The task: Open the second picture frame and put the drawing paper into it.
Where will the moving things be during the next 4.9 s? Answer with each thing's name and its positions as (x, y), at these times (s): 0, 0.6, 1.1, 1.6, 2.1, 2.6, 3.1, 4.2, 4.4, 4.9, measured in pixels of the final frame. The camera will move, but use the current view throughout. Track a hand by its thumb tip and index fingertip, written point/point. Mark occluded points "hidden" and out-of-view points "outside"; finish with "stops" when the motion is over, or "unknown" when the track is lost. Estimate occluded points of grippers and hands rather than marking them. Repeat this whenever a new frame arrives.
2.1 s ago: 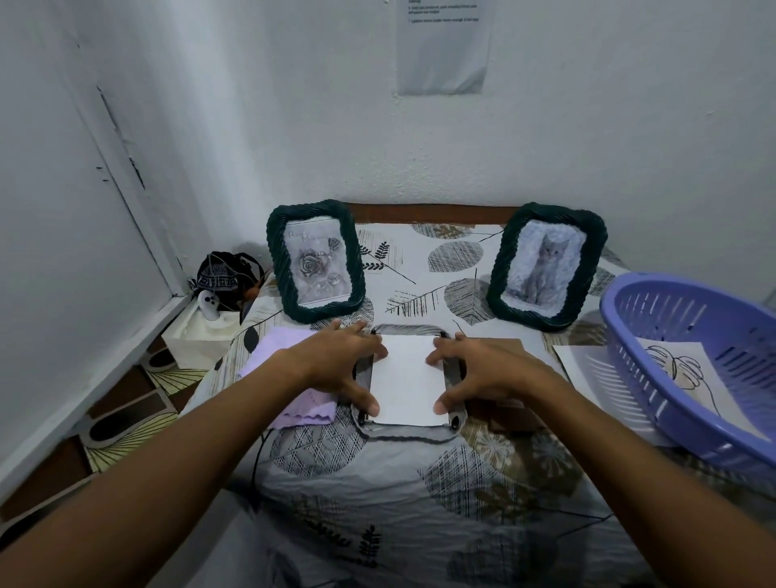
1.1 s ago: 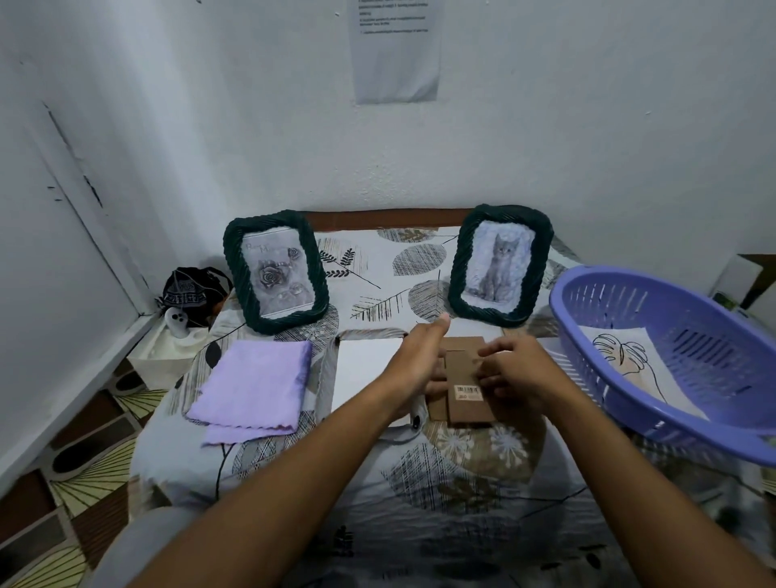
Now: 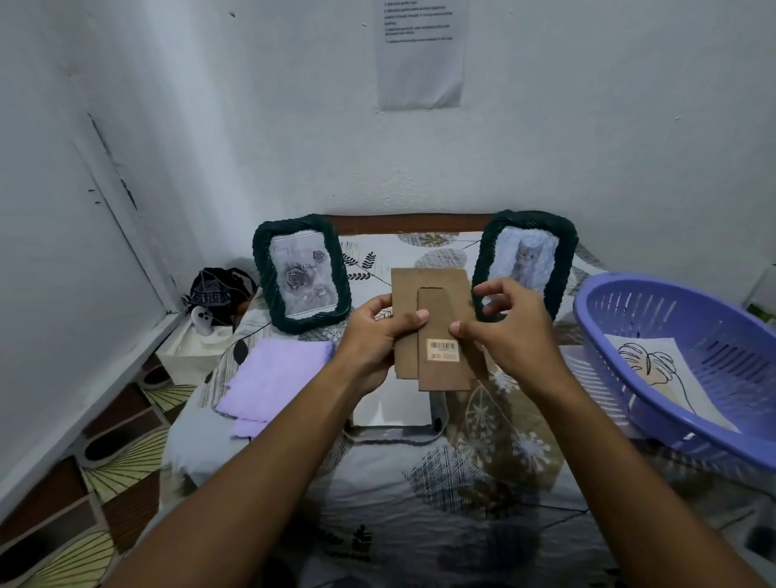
gray picture frame: (395, 400) (395, 400) (392, 389) (391, 390) (391, 389) (393, 388) (393, 389) (400, 389) (410, 390) (412, 394)
brown cardboard frame backing: (436, 326) (406, 371) (395, 372) (392, 372) (396, 373) (394, 378) (393, 384) (399, 387) (408, 389) (411, 392)
left hand: (426, 319)/(412, 301) (361, 388)/(360, 361) (352, 433)/(375, 371) (351, 435)/(376, 374) (351, 430)/(368, 373) (358, 406)/(364, 370) (359, 416)/(364, 378) (356, 326)/(361, 330) (366, 328)/(372, 342) (374, 351)/(382, 340)
right hand: (450, 326)/(472, 293) (417, 377)/(425, 345) (406, 378)/(409, 358) (403, 377)/(403, 358) (405, 378)/(411, 353) (402, 381)/(416, 354) (399, 387)/(416, 374) (438, 348)/(434, 357) (448, 352)/(445, 360) (445, 346)/(437, 339)

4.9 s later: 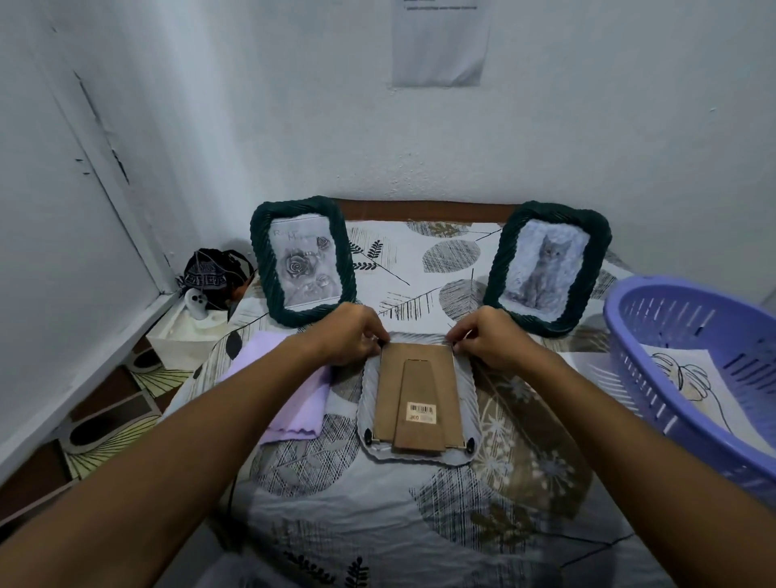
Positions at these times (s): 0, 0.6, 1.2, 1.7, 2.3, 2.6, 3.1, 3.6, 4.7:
left hand: (378, 349)/(388, 337) (381, 347)/(385, 337) (380, 339)/(384, 335) (385, 343)/(387, 337) (395, 463)/(371, 428) (398, 458)/(368, 424) (397, 456)/(372, 423) (400, 456)/(370, 417) (400, 455)/(373, 431)
right hand: (456, 347)/(447, 339) (452, 346)/(447, 343) (451, 344)/(448, 342) (458, 348)/(454, 343) (451, 455)/(472, 433) (447, 458)/(470, 436) stops

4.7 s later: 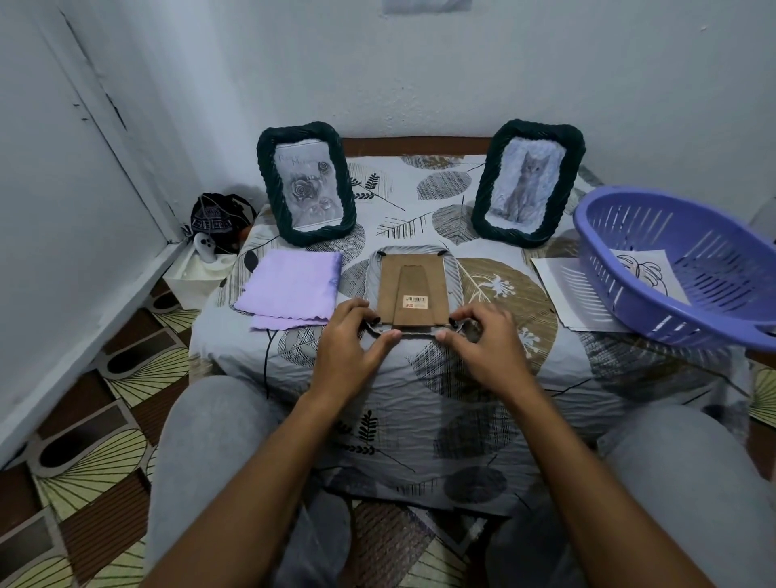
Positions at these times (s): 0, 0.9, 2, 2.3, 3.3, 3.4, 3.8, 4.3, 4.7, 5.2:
gray picture frame: (413, 292) (414, 293) (415, 293) (414, 285) (440, 203) (441, 199) (426, 228) (430, 259) (422, 268) (406, 269)
brown cardboard frame backing: (413, 290) (414, 290) (413, 290) (414, 288) (440, 240) hidden hidden hidden hidden hidden
cat drawing paper: hidden hidden hidden hidden hidden hidden (426, 221) (430, 254) (422, 262) (402, 262)
left hand: (398, 329)/(376, 316) (397, 332)/(377, 316) (399, 329)/(378, 309) (387, 280)/(368, 263) (435, 165)/(432, 187) (419, 165)/(430, 186) (384, 193)/(418, 201) (371, 218)/(389, 256) (379, 214)/(386, 259) (300, 217)/(309, 243)
right hand: (436, 328)/(450, 315) (440, 329)/(447, 316) (434, 335)/(451, 301) (460, 291)/(466, 277) (416, 200)/(416, 182) (409, 201)/(413, 180) (474, 202)/(452, 232) (469, 227)/(452, 251) (469, 214)/(464, 263) (392, 247)/(387, 257)

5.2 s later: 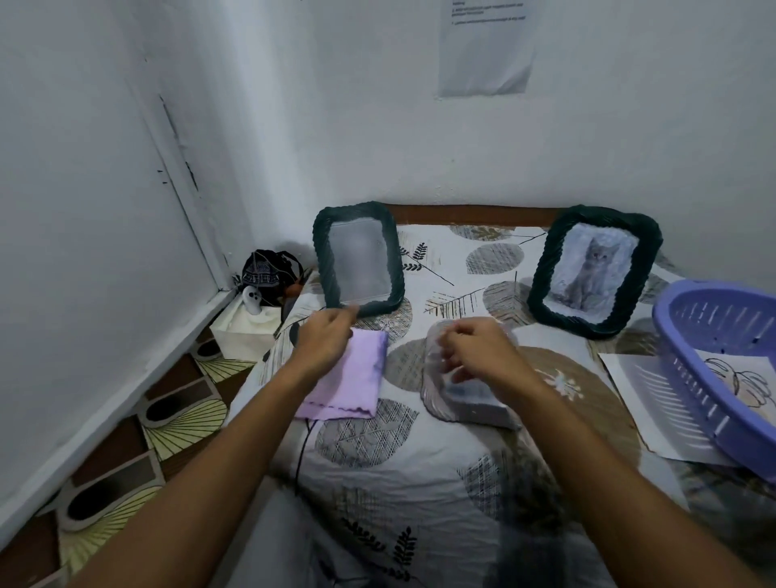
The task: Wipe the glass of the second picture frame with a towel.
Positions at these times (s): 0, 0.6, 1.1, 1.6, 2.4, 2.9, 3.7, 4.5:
lilac cloth towel: (343, 373) (329, 367) (510, 343) (524, 356) (504, 349) (501, 352) (497, 355) (516, 361)
cat drawing paper: (467, 378) (467, 378) (467, 378) (477, 366) (466, 371) (459, 375) (455, 376) (459, 372)
left hand: (352, 300)/(358, 325) (293, 322)/(317, 343) (376, 319)/(388, 335) (464, 404)/(437, 346) (452, 420)/(436, 347) stops
right hand: (446, 338)/(440, 349) (346, 355)/(371, 359) (515, 304)/(492, 309) (485, 322)/(514, 327) (454, 357)/(469, 325) (451, 350)/(458, 321) (439, 355)/(455, 322) (457, 364)/(475, 331)

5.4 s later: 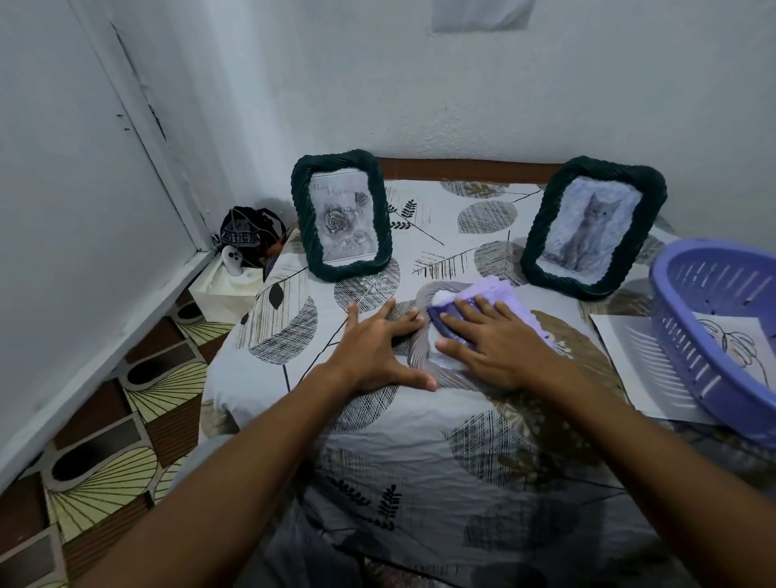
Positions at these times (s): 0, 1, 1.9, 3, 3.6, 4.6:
lilac cloth towel: (491, 319) (491, 339) (499, 355) (511, 363) (520, 368) (507, 363)
right hand: (442, 341)/(440, 303) (454, 380)/(436, 337) (448, 390)/(434, 355) (467, 387)/(451, 365) (462, 387)/(453, 362) (453, 385)/(444, 340)

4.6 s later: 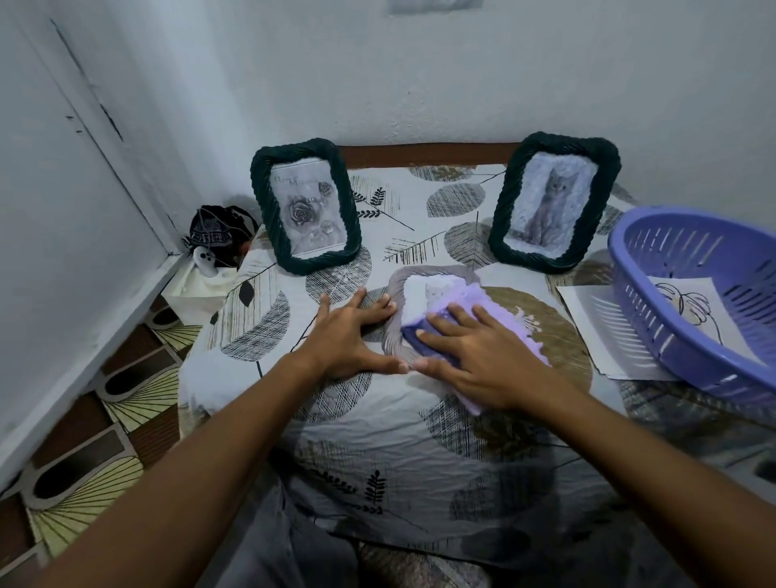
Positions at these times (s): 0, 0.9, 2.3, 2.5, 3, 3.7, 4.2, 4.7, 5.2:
lilac cloth towel: (474, 337) (479, 312) (483, 331) (469, 311) (491, 357) (486, 333) (492, 361) (496, 345) (485, 353)
right hand: (422, 362)/(415, 321) (416, 312)/(431, 283) (407, 318)/(449, 294) (402, 295)/(448, 275) (410, 350)/(449, 314) (414, 331)/(446, 296) (416, 356)/(446, 317) (459, 337)/(449, 319) (435, 369)/(426, 342)

